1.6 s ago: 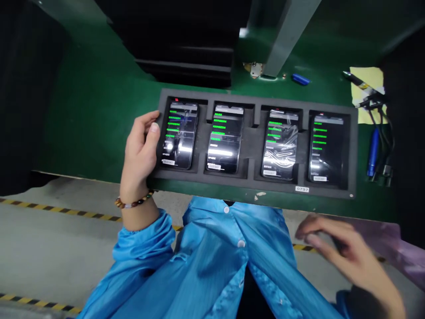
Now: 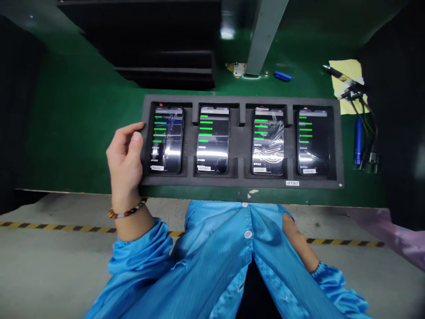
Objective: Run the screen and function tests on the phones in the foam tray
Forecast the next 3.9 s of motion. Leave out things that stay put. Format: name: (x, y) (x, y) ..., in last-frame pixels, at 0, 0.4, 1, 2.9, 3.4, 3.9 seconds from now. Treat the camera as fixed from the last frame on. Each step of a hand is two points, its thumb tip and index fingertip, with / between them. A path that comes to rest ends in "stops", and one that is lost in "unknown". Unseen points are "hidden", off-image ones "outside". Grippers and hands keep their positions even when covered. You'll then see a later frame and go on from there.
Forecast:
dark grey foam tray: (242, 142) (249, 143) (249, 142) (251, 141) (246, 141) (236, 146)
left hand: (139, 133)/(142, 125) (143, 137)/(140, 122) (146, 136)/(140, 119) (146, 134)/(143, 127) (151, 128)/(147, 119) (152, 131)/(152, 120)

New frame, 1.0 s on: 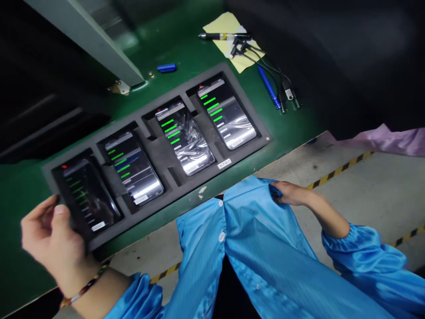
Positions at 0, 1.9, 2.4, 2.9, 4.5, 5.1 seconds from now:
dark grey foam tray: (159, 155) (142, 160) (131, 165) (122, 176) stops
black smartphone: (90, 197) (90, 197) (90, 197) (90, 197) (90, 208) (90, 194)
black smartphone: (227, 114) (227, 114) (227, 114) (227, 114) (227, 114) (206, 130)
left hand: (70, 206)/(52, 195) (63, 207)/(64, 199) (59, 200)/(61, 189) (62, 202)/(64, 188) (77, 212)/(47, 200) (94, 180)/(43, 169)
right hand: (270, 200)/(267, 191) (251, 204)/(251, 198) (263, 184)/(256, 179) (229, 147)/(217, 130) unknown

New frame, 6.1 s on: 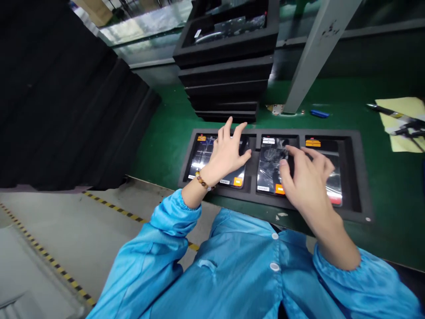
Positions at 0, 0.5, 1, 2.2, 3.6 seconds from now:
left hand: (247, 152)/(245, 125) (243, 149)/(249, 128) (247, 147)/(240, 122) (195, 150)/(199, 143) (192, 152)/(198, 146)
right hand: (283, 163)/(285, 149) (279, 163)/(283, 151) (297, 167)/(305, 149) (346, 185)/(329, 172) (266, 188)/(252, 176)

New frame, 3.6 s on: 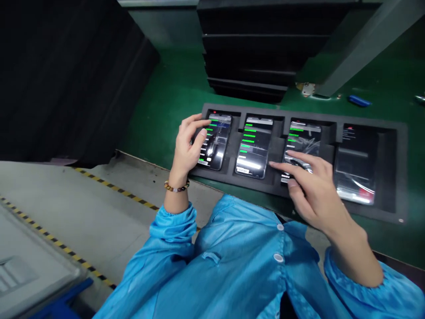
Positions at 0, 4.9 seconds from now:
right hand: (292, 181)/(275, 166) (291, 156)/(276, 152)

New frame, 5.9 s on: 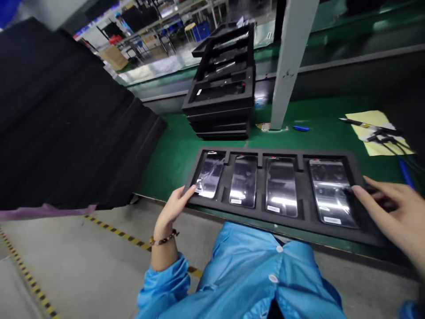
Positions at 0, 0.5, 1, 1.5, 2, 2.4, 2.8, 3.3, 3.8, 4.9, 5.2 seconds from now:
black smartphone: (210, 175) (213, 171) (213, 173) (211, 175) (211, 178) (206, 191) (206, 191) (206, 191) (218, 181) (240, 191) (237, 184)
black smartphone: (243, 181) (245, 181) (245, 181) (245, 181) (245, 181) (246, 180) (226, 174) (192, 186) (192, 187) (210, 183) (212, 180)
black smartphone: (281, 186) (282, 185) (282, 185) (282, 185) (280, 183) (285, 182) (279, 184) (269, 196) (269, 196) (279, 192) (278, 193)
black smartphone: (332, 192) (328, 183) (324, 180) (331, 194) (334, 201) stops
left hand: (195, 185)/(197, 190) (223, 170)/(222, 156) (222, 173)/(221, 158) (219, 171)/(217, 156) (227, 178)/(222, 163) (257, 176)/(257, 162) (228, 168)/(226, 151) (192, 181)/(190, 167) (197, 180)/(194, 167) (249, 181)/(252, 167) (229, 180)/(222, 165)
right hand: (355, 191)/(359, 180) (312, 194)/(323, 180) (309, 190)/(332, 176) (319, 197)/(337, 182) (265, 186)/(285, 169) (273, 181)/(288, 174) (268, 186)/(286, 173) (232, 188)/(246, 177) (222, 176)/(227, 155) (269, 198)/(287, 181) (283, 203)/(299, 183)

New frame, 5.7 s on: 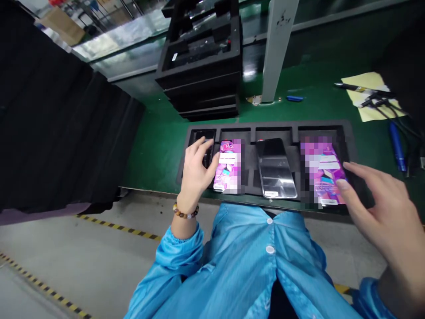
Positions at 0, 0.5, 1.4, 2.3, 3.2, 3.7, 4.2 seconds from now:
short black USB adapter cable: hidden hidden hidden hidden hidden (369, 229) (361, 231)
left hand: (217, 155)/(214, 142) (217, 168)/(219, 159) (189, 160)/(195, 152) (249, 178)/(262, 173) (301, 173)/(324, 170) (297, 184)/(323, 177) (297, 187)/(323, 180)
right hand: (339, 184)/(342, 163) (274, 186)/(281, 164) (379, 122)/(378, 117) unknown

